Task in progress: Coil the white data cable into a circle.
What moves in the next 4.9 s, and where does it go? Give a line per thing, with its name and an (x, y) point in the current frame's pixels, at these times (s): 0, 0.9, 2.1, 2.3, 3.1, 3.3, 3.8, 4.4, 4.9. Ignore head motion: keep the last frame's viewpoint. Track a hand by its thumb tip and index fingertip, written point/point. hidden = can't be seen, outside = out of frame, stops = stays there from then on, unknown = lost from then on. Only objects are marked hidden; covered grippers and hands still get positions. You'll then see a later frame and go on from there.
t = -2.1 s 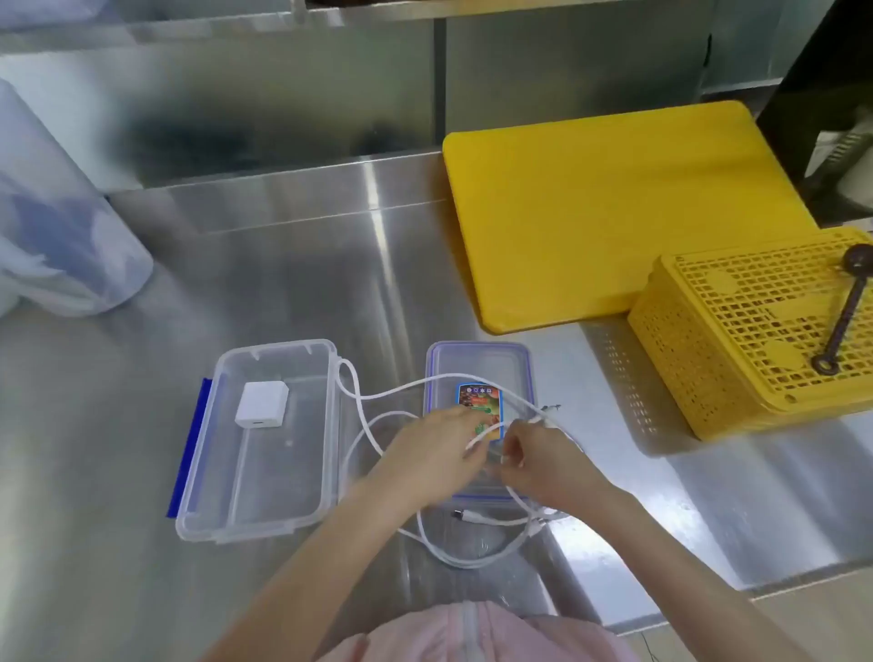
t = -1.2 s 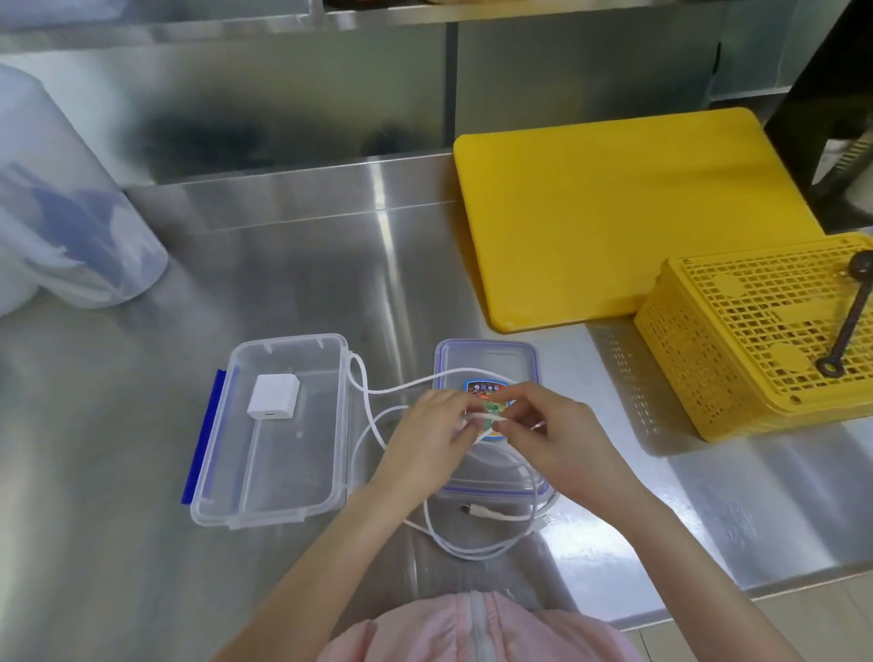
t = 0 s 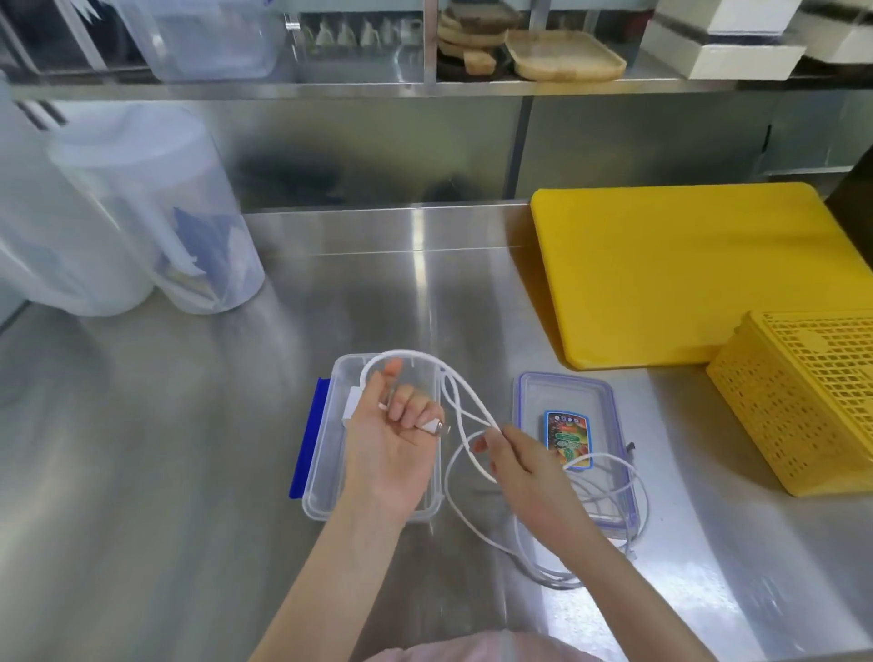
white data cable: (471, 423) (469, 453) (457, 431) (453, 444) (469, 444) (467, 444) (461, 444) (435, 432) (432, 430)
left hand: (394, 368)/(400, 367) (463, 410)/(484, 460) (370, 345)/(382, 376) (388, 353)/(402, 388) (435, 381)/(445, 420) (439, 394)/(453, 428) (411, 370)/(425, 418) (376, 358)/(396, 377) (453, 396)/(482, 417)
right hand: (483, 431)/(465, 451) (455, 452)/(486, 455) (468, 456)/(465, 457) (458, 458)/(463, 462) (488, 425)/(497, 434) (483, 398)/(491, 407) (467, 398)/(500, 442) (477, 459)/(464, 466) (474, 462)/(455, 444)

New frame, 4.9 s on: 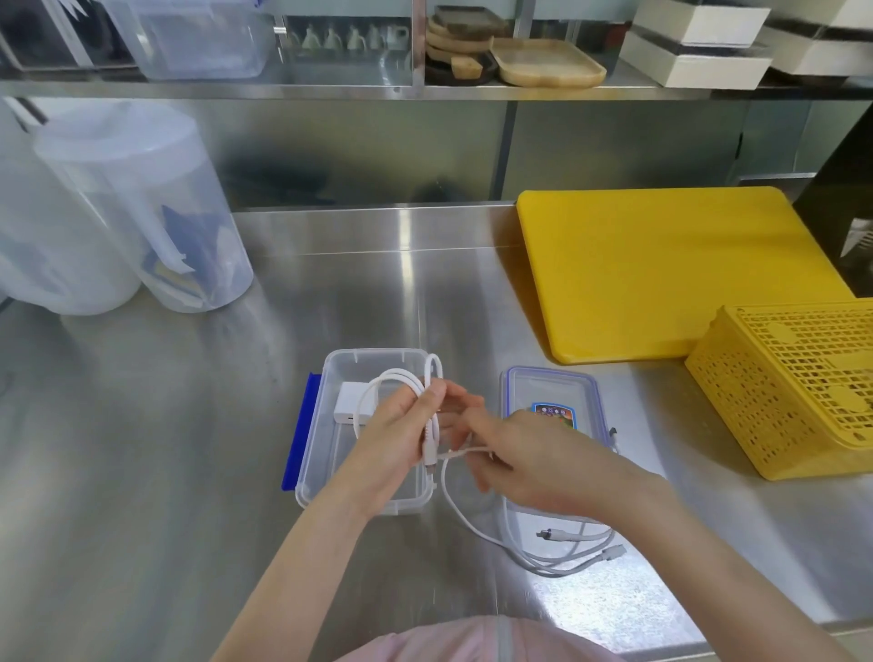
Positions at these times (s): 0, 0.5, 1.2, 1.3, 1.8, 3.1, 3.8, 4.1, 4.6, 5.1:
white data cable: (426, 416) (456, 438) (460, 436) (460, 431) (444, 429) (430, 407) (407, 366) (445, 390) (445, 403) (433, 396)
left hand: (446, 383)/(473, 402) (467, 396)/(469, 439) (452, 406)/(424, 436) (449, 395)/(433, 428) (443, 385)/(422, 422) (389, 358)/(402, 388) (349, 324)/(360, 355) (412, 342)/(417, 374) (423, 358)/(442, 380) (396, 354)/(409, 363)
right hand: (466, 446)/(447, 429) (473, 379)/(478, 393) (465, 397)/(449, 407) (465, 391)/(445, 415) (442, 414)/(445, 456) (494, 411)/(484, 419) (545, 373)/(537, 413) (493, 357)/(478, 378) (460, 372)/(445, 397) (425, 428)/(431, 421)

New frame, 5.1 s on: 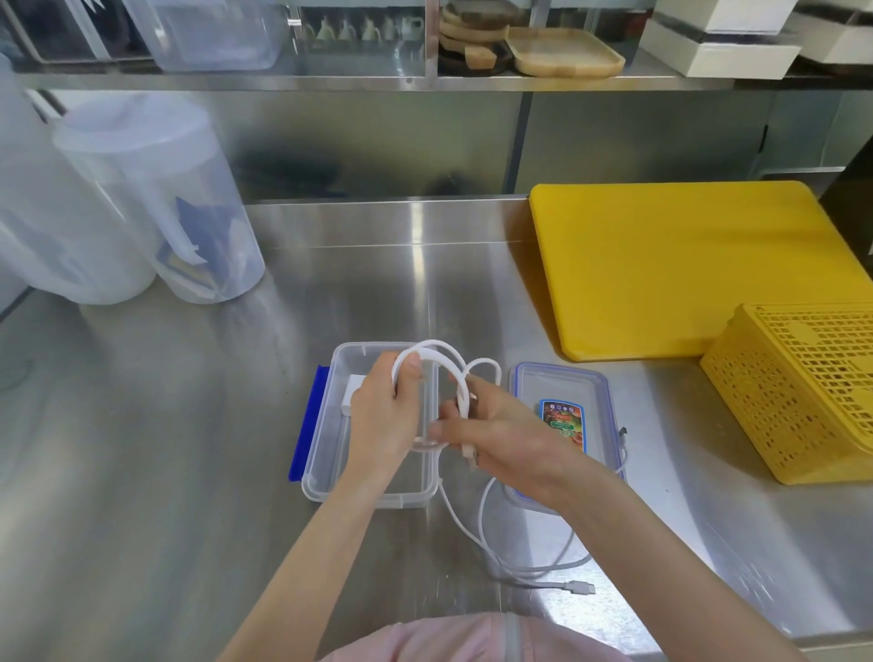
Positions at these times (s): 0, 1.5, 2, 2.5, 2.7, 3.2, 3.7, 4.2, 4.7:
white data cable: (439, 390) (398, 362) (437, 382) (435, 384) (424, 384) (392, 386) (443, 398) (440, 418) (442, 444)
left hand: (403, 347)/(416, 357) (345, 335)/(357, 351) (397, 354)/(415, 382) (393, 363)/(415, 391) (382, 356)/(406, 382) (364, 352)/(376, 364) (420, 369)/(442, 389) (441, 379)/(452, 414) (466, 415)/(465, 430)
right hand: (430, 423)/(437, 415) (469, 389)/(450, 397) (454, 384)/(435, 396) (433, 411)/(416, 420) (425, 414)/(426, 450) (440, 374)/(446, 423) (468, 299)/(462, 344) (509, 313)/(481, 314) (460, 378)/(429, 352)

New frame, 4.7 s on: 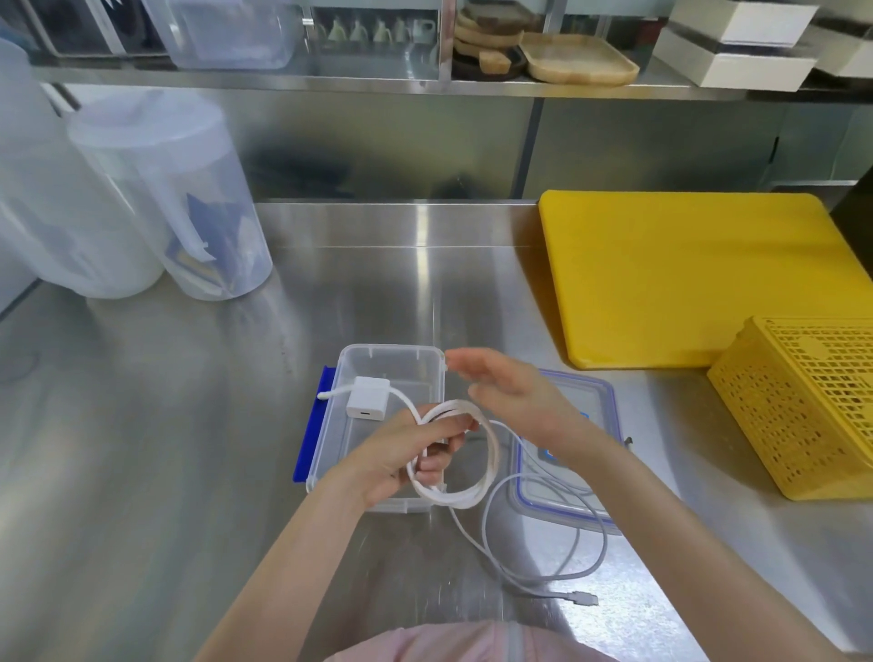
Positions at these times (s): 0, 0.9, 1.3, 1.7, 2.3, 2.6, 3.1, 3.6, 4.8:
white data cable: (450, 450) (454, 410) (457, 395) (440, 384) (456, 385) (454, 391) (428, 391) (444, 377) (450, 379)
left hand: (474, 421)/(473, 437) (447, 385)/(457, 382) (438, 363)/(456, 365) (419, 343)/(440, 357) (429, 358)/(442, 357) (432, 362)/(439, 354) (414, 362)/(425, 347) (410, 371)/(423, 366) (423, 345)/(433, 393)
right hand: (469, 384)/(439, 357) (468, 375)/(451, 367) (476, 364)/(469, 359) (463, 395)/(440, 401) (476, 368)/(456, 379) (454, 406)/(454, 405) (499, 387)/(500, 425) (569, 306)/(553, 315) (468, 384)/(455, 374)

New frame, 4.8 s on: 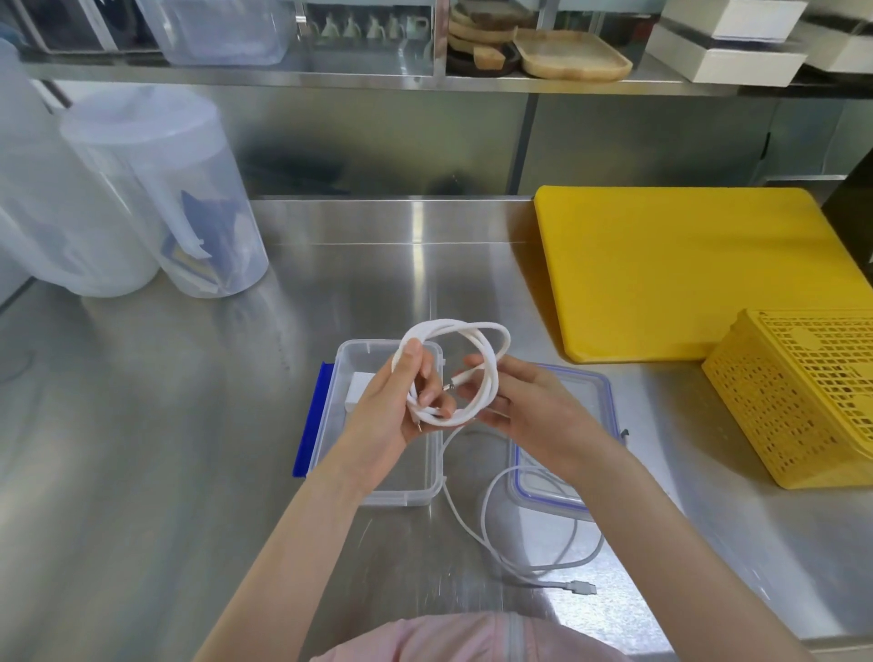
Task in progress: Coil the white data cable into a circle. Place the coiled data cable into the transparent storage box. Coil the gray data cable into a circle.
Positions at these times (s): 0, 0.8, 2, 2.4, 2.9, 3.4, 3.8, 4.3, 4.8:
white data cable: (449, 370) (424, 384) (377, 404) (374, 438) (382, 452) (390, 454) stops
gray data cable: (528, 510) (528, 510) (528, 510) (528, 510) (528, 510) (528, 510) (528, 502) (529, 479) (465, 432)
left hand: (421, 338)/(432, 384) (401, 348)/(419, 368) (360, 399)/(367, 391) (357, 424)/(357, 408) (352, 438)/(359, 427) (430, 400)/(429, 398) (479, 418)/(481, 410) (460, 363)/(477, 373) (356, 378)/(377, 381)
right hand: (467, 376)/(454, 366) (450, 425)/(445, 451) (417, 409)/(416, 389) (425, 454)/(426, 450) (429, 455)/(421, 441) (489, 404)/(475, 391) (501, 432)/(499, 412) (517, 413)/(519, 427) (512, 391)/(512, 402)

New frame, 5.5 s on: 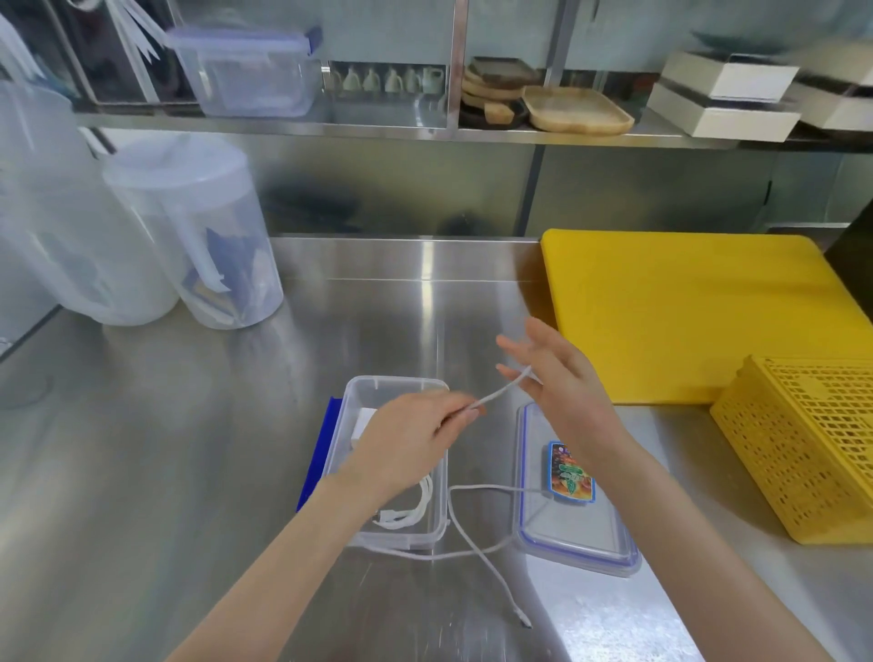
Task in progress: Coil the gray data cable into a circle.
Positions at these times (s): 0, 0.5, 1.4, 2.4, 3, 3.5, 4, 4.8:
gray data cable: (464, 487) (459, 485) (467, 501) (449, 404) (476, 436) (480, 455) (481, 449) (510, 501)
left hand: (478, 403)/(478, 415) (479, 414)/(483, 432) (483, 426)/(489, 448) (454, 355)/(490, 368) (487, 465)/(500, 411) (457, 399)/(464, 431) (427, 370)/(448, 394) (454, 401)/(477, 432)
right hand: (506, 348)/(519, 314) (499, 353)/(469, 353) (459, 348)/(481, 393) (463, 391)/(437, 404) (489, 388)/(471, 397) (481, 408)/(471, 403) (481, 407)/(464, 428) (491, 401)/(484, 423)

